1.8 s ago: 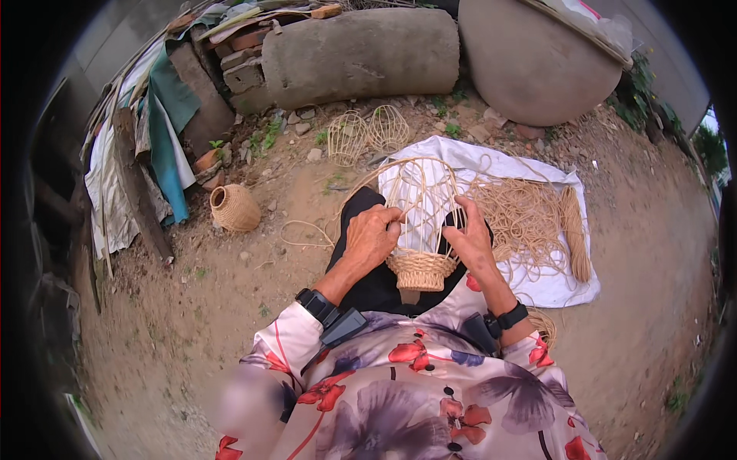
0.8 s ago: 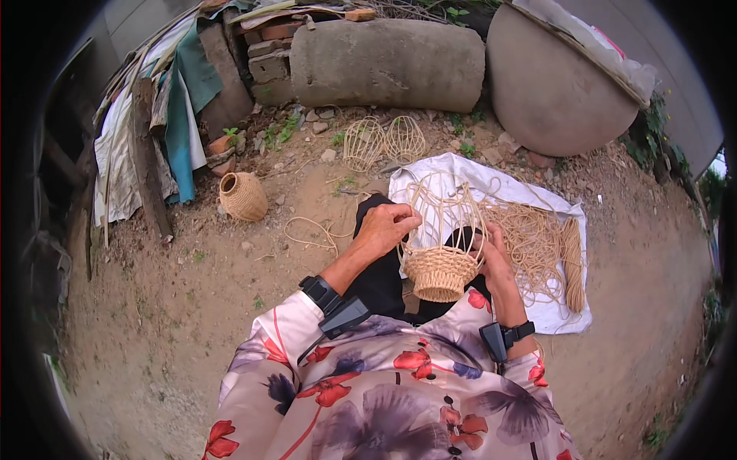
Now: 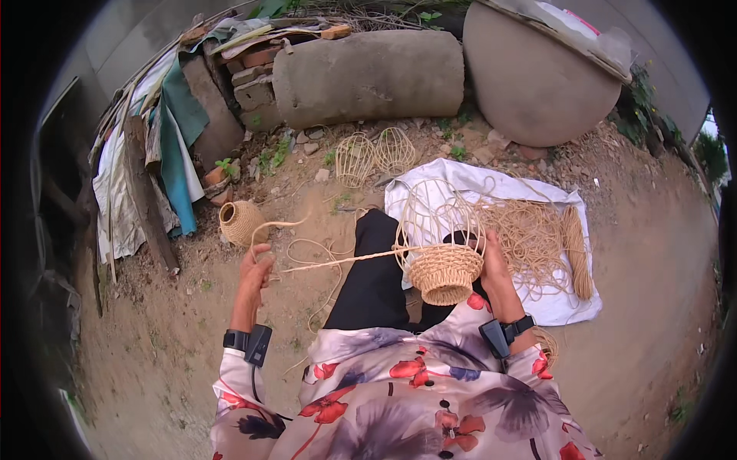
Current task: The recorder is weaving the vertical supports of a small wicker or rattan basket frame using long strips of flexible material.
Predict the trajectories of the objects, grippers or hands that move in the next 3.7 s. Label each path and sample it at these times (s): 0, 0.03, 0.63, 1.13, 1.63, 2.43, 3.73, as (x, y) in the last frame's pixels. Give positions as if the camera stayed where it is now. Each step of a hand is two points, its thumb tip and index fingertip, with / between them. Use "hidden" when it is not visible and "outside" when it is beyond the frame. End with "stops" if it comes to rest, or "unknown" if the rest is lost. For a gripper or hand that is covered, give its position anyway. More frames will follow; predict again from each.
partly woven wicker basket: (442, 250) (443, 248) (514, 242) (557, 259) (472, 241) (436, 268) (445, 265)
long tan weaving strand: (294, 268) (288, 276) hidden hidden (433, 247) (313, 234) (414, 236)
left hand: (278, 257)/(274, 246) (276, 258)/(272, 248) (503, 232)/(495, 220) (554, 251)/(545, 243) (468, 224)/(451, 235) (279, 204)/(294, 212) (425, 247)/(421, 227)
right hand: (473, 240)/(472, 229) (474, 239)/(473, 229) (536, 241)/(543, 237) (570, 267)/(578, 263) (509, 246)/(509, 240) (471, 247)/(476, 235) (489, 249)/(488, 235)

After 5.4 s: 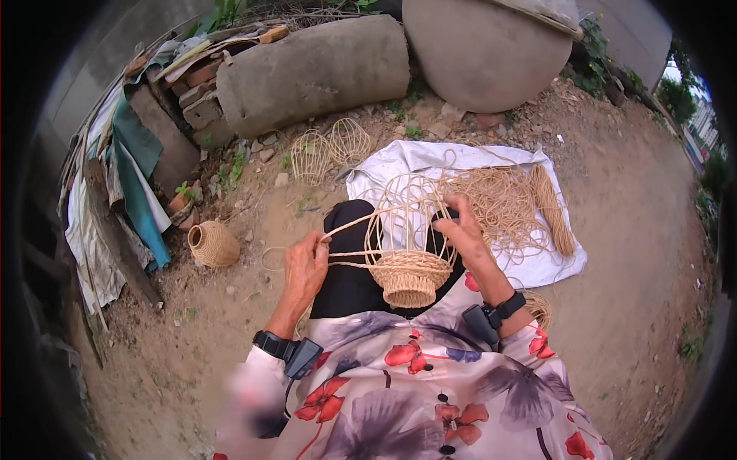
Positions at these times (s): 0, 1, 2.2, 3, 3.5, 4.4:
partly woven wicker basket: (409, 252) (417, 248) (415, 250) (421, 241) (411, 250) (409, 239)
long tan weaving strand: (328, 238) (380, 213) (394, 213) (366, 219) (369, 232) (345, 246)
left hand: (326, 245)/(329, 238) (383, 224)/(382, 211) (394, 215)/(387, 209) (356, 217)/(360, 217) (376, 226)/(375, 229) (342, 248)/(334, 230)
right hand: (438, 223)/(446, 201) (451, 222)/(452, 206) (448, 222)/(444, 213) (459, 217)/(453, 211) (453, 218)/(455, 211) (436, 229)/(455, 205)

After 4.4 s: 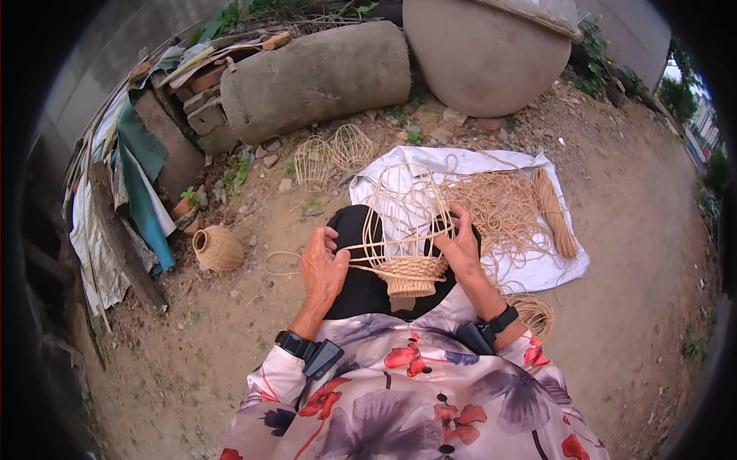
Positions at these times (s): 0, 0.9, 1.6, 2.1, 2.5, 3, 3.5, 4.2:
partly woven wicker basket: (409, 244) (410, 243) (409, 243) (408, 243) (408, 245) (414, 231) (421, 235) (413, 255)
long tan weaving strand: (346, 251) (352, 235) (327, 250) (315, 282) (361, 259) (379, 290) (343, 266) (388, 225)
left hand: (343, 253)/(335, 235) (350, 238)/(352, 228) (322, 237)/(319, 223) (253, 286)/(245, 275) (354, 263)/(354, 252) (389, 301)/(388, 294) (370, 272)/(375, 267) (396, 234)/(396, 228)
right hand: (436, 233)/(454, 209) (440, 232)/(455, 212) (439, 233)/(451, 213) (437, 231)/(448, 214) (409, 213)/(426, 176) (443, 198)/(453, 189) (461, 209)/(466, 198) (439, 226)/(450, 208)

